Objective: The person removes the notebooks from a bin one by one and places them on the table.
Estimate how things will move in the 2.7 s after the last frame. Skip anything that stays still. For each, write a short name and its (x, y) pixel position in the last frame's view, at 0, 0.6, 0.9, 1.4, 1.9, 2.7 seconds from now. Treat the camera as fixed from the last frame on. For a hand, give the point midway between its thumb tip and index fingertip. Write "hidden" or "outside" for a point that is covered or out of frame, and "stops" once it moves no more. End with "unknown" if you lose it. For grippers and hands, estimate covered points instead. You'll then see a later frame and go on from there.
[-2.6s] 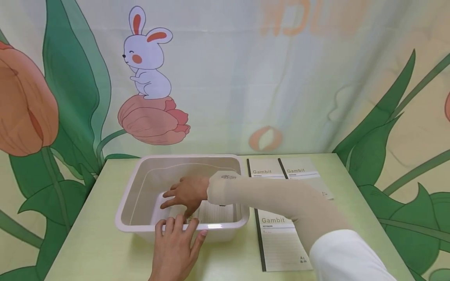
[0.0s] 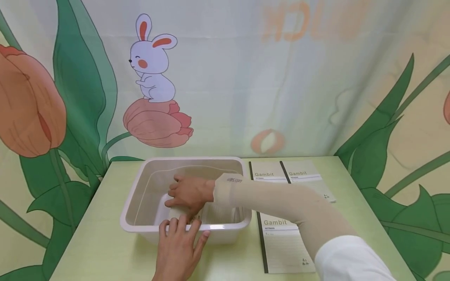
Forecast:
Gambit notebook with black spine: (204, 208) (198, 197) (197, 183) (217, 150) (283, 148) (329, 215)
right hand: (177, 206) (173, 184) (180, 165) (208, 131) (273, 129) (301, 184)

